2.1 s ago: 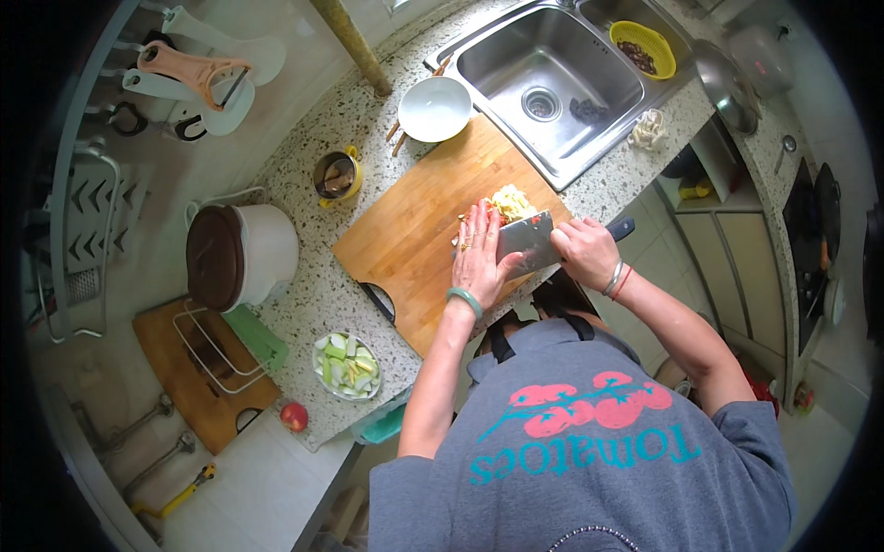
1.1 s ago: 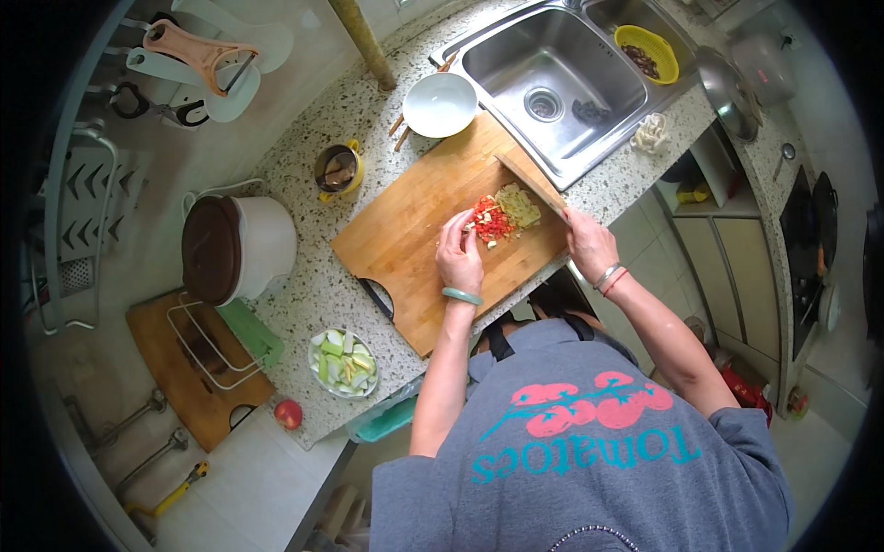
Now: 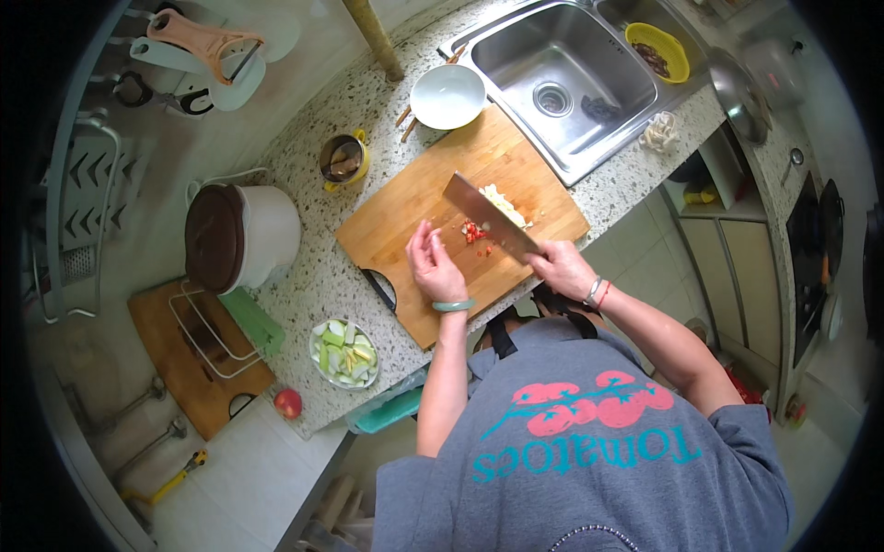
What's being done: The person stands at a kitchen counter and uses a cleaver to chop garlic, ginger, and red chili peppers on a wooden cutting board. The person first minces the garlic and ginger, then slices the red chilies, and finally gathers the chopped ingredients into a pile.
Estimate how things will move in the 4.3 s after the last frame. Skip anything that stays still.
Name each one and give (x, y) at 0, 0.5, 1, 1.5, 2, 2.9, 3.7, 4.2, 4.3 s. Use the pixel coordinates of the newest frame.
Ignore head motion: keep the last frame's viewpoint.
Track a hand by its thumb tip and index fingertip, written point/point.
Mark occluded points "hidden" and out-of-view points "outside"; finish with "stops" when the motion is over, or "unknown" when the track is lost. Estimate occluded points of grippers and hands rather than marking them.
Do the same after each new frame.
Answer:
steel cleaver with black handle: (493, 219) (486, 216) (519, 192) (519, 197) (532, 201) (516, 197) (507, 214) (511, 200) (510, 207)
left hand: (436, 235)/(423, 222) (440, 246)/(436, 233) (550, 277)/(537, 223) (482, 226)/(481, 208) (491, 236)/(496, 210) (486, 200)/(497, 177) (478, 203)/(483, 198) (488, 192)/(485, 193) (481, 191)/(481, 191)
right hand: (528, 255)/(527, 260) (513, 249)/(519, 256) (544, 232)/(553, 246) (559, 225)/(567, 228) (569, 234)/(576, 246) (539, 213)/(550, 217) (529, 227)/(540, 229) (541, 210)/(548, 211) (541, 212)/(546, 213)

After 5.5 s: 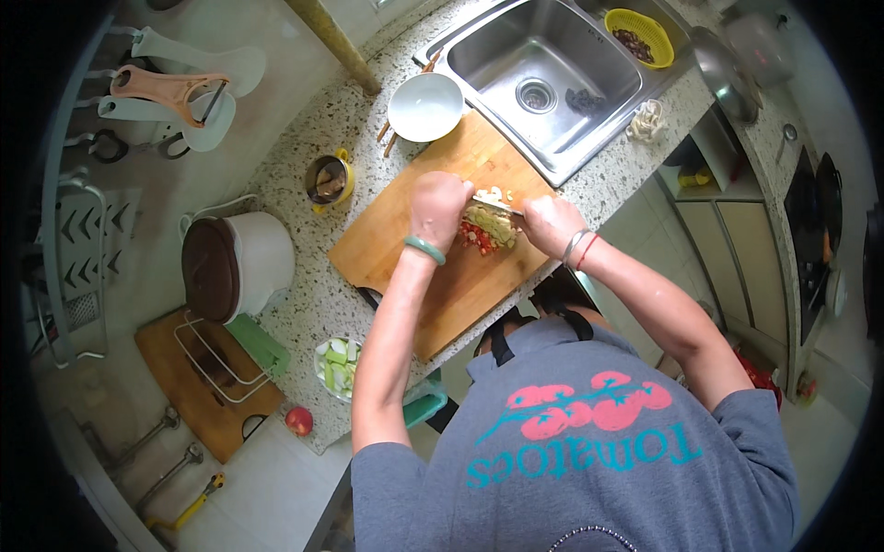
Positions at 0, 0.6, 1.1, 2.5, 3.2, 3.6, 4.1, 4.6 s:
steel cleaver with black handle: (495, 208) (491, 187) (505, 186) (491, 222) (477, 195) (479, 210) (484, 237) (493, 231)
left hand: (467, 195)/(465, 195) (466, 200)/(460, 188) (493, 211)/(489, 206) (459, 210)/(463, 207) (443, 194)/(444, 194) (443, 203)/(445, 203) (453, 234)/(450, 230) (460, 223)/(461, 221)
right hand: (518, 219)/(530, 219) (528, 213)/(545, 215) (539, 209)/(554, 211) (524, 228)/(531, 228) (499, 205)/(525, 206) (515, 212)/(522, 214) (505, 247)/(524, 242) (522, 232)/(532, 230)

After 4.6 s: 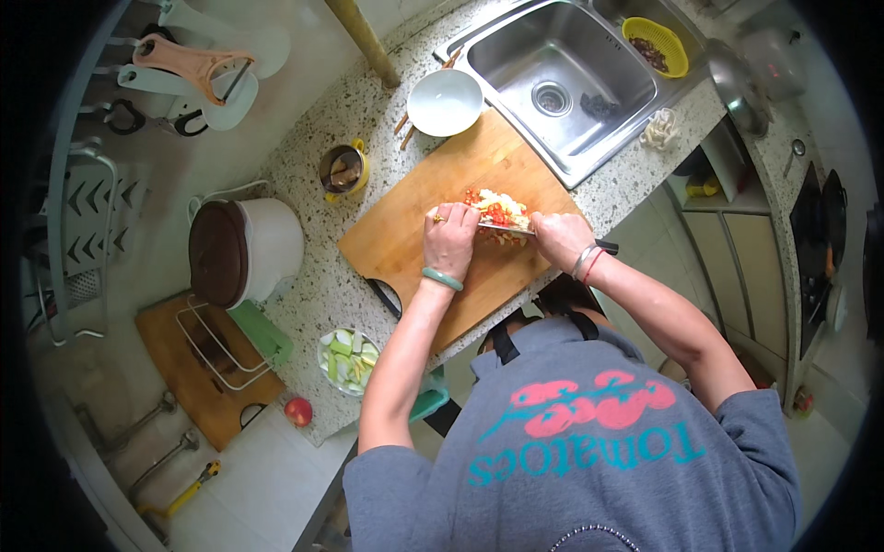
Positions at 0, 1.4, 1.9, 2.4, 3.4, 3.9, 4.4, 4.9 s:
steel cleaver with black handle: (504, 229) (502, 194) (500, 208) (501, 213) (514, 195) (521, 206) (503, 211) (503, 227)
left hand: (473, 220)/(474, 218) (468, 193)/(471, 192) (472, 203)/(473, 200) (472, 206)/(473, 207) (482, 186)/(483, 185) (491, 191)/(493, 191) (471, 201)/(471, 199) (473, 220)/(475, 214)
right hand: (533, 232)/(543, 230) (529, 204)/(545, 203) (529, 217)/(539, 216) (531, 222)/(541, 224) (533, 205)/(551, 206) (543, 214)/(554, 209) (525, 220)/(540, 221) (529, 229)/(535, 226)

